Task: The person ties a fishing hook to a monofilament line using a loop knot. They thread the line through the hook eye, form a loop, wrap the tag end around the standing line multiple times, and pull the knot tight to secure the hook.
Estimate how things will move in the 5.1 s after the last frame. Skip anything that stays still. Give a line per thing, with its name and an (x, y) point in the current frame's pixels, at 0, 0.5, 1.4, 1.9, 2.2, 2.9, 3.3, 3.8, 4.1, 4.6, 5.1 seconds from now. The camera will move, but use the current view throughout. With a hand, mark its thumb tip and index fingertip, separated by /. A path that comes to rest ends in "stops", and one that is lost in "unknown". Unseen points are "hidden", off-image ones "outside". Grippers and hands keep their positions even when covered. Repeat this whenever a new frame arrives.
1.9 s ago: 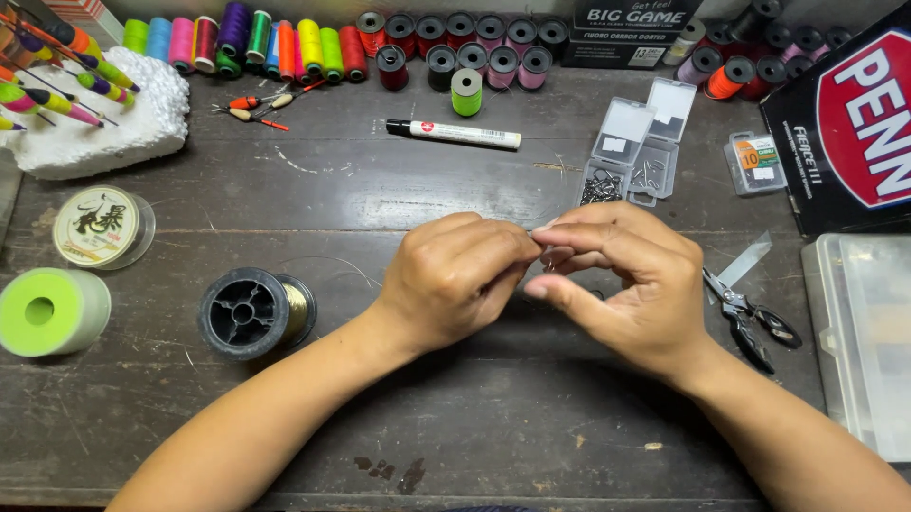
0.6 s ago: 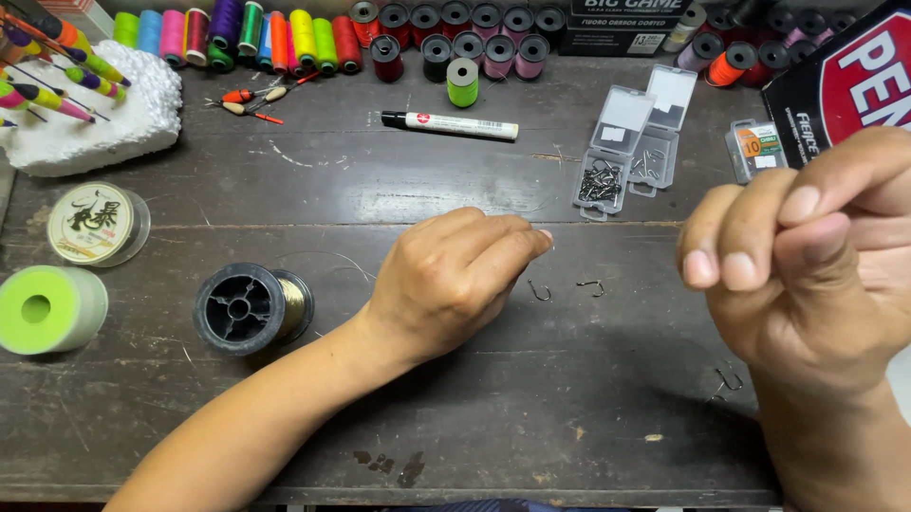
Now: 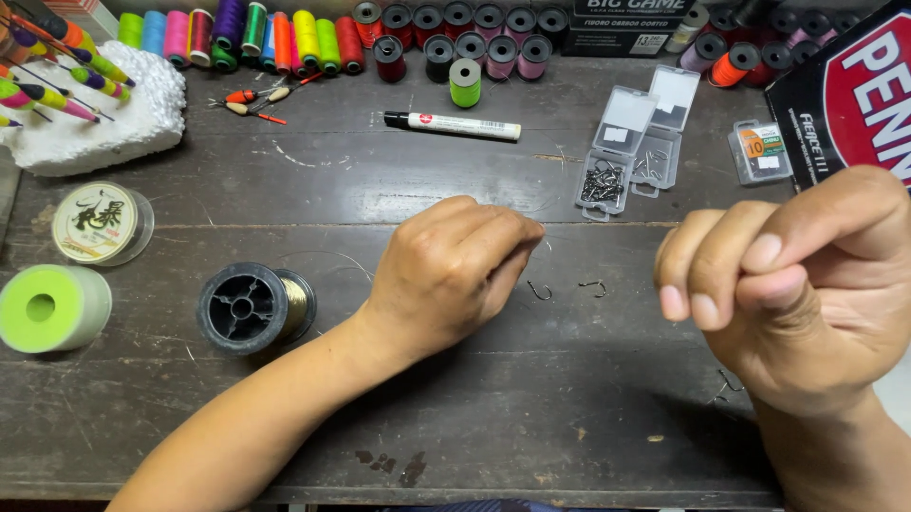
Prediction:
clear monofilament fishing line: (633, 249) (646, 239) (662, 240) (631, 185) (533, 226) (540, 224) (552, 221) (565, 209) (583, 208) (578, 223) (584, 220)
dark metal fishing hook: (539, 292) (541, 292) (545, 295) (542, 295) (523, 288) (561, 274) (581, 266) (608, 254) (610, 262) (612, 274) (612, 274)
dark metal fishing hook: (594, 287) (594, 287) (594, 287) (594, 287) (594, 287) (594, 287) (594, 287) (594, 287) (594, 287) (674, 264) (686, 261)
left hand: (531, 232)/(526, 238) (535, 239)/(534, 238) (545, 257)/(544, 262) (535, 247)/(533, 256) (512, 223)/(507, 236) (512, 219)/(505, 229) (514, 218)/(510, 230) (527, 216)/(522, 219) (525, 214)/(521, 193) (467, 204)/(503, 194) (450, 198)/(492, 211)
right hand: (775, 280)/(769, 260) (827, 240)/(806, 228) (852, 219)/(817, 208) (763, 83)/(778, 87) (822, 99)/(748, 174) (563, 231)/(563, 232) (585, 215)/(587, 214) (606, 197)/(610, 199) (611, 206)/(614, 208) (659, 220)/(661, 219) (673, 221)/(677, 221)

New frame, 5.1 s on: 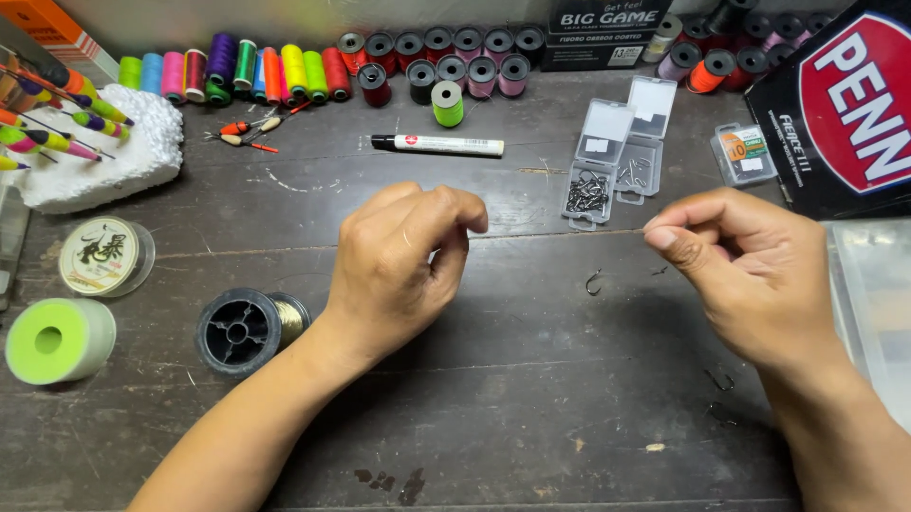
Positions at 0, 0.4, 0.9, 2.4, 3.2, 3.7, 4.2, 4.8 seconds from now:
clear monofilament fishing line: (562, 233) (574, 233) (578, 231) (511, 270) (573, 238) (617, 219) (575, 258) (574, 272)
dark metal fishing hook: (592, 284) (593, 283) (599, 284) hidden (608, 292) stops
dark metal fishing hook: (659, 270) (662, 267) (665, 263) hidden hidden (618, 278) hidden hidden
left hand: (430, 219)/(468, 229) (508, 230)/(432, 256) (496, 220)/(430, 268) (515, 235)/(459, 275) (514, 280)/(544, 242) (477, 273)/(506, 254) (531, 268)/(547, 222) (541, 271)/(540, 270)
right hand: (653, 229)/(657, 229) (647, 234)/(654, 230) (661, 222)/(670, 224) (523, 307)/(516, 274) (598, 221)/(595, 230) (640, 201)/(637, 208) (601, 244)/(605, 250) (617, 236)/(619, 248)

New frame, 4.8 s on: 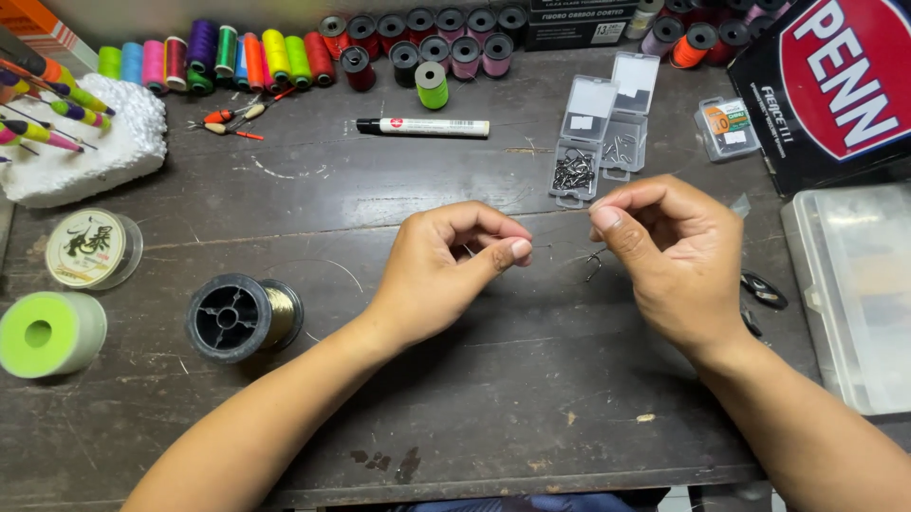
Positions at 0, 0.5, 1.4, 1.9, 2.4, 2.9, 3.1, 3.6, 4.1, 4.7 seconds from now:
clear monofilament fishing line: (558, 245) (555, 237) (531, 233) (523, 235) (532, 234) (527, 239) (525, 241) (536, 238) (528, 249) (501, 241)
dark metal fishing hook: hidden (603, 240) (591, 234) hidden hidden hidden hidden (593, 239) (554, 249) (536, 267)
left hand: (526, 245)/(524, 245) (496, 234)/(503, 233) (476, 230)/(482, 229) (491, 242)/(494, 241) (489, 240)/(492, 238) (499, 247)/(497, 244) (499, 250)/(499, 252) (490, 242)/(489, 245) (465, 223)/(469, 231) (476, 231)/(476, 245)
right hand: (598, 207)/(602, 219) (656, 163)/(653, 165) (640, 184)/(635, 180) (569, 240)/(552, 197) (571, 243)/(586, 211) (544, 277)/(520, 233) (584, 244)/(550, 229) (729, 194)/(697, 223) (625, 327)/(591, 298) (613, 216)/(573, 178)

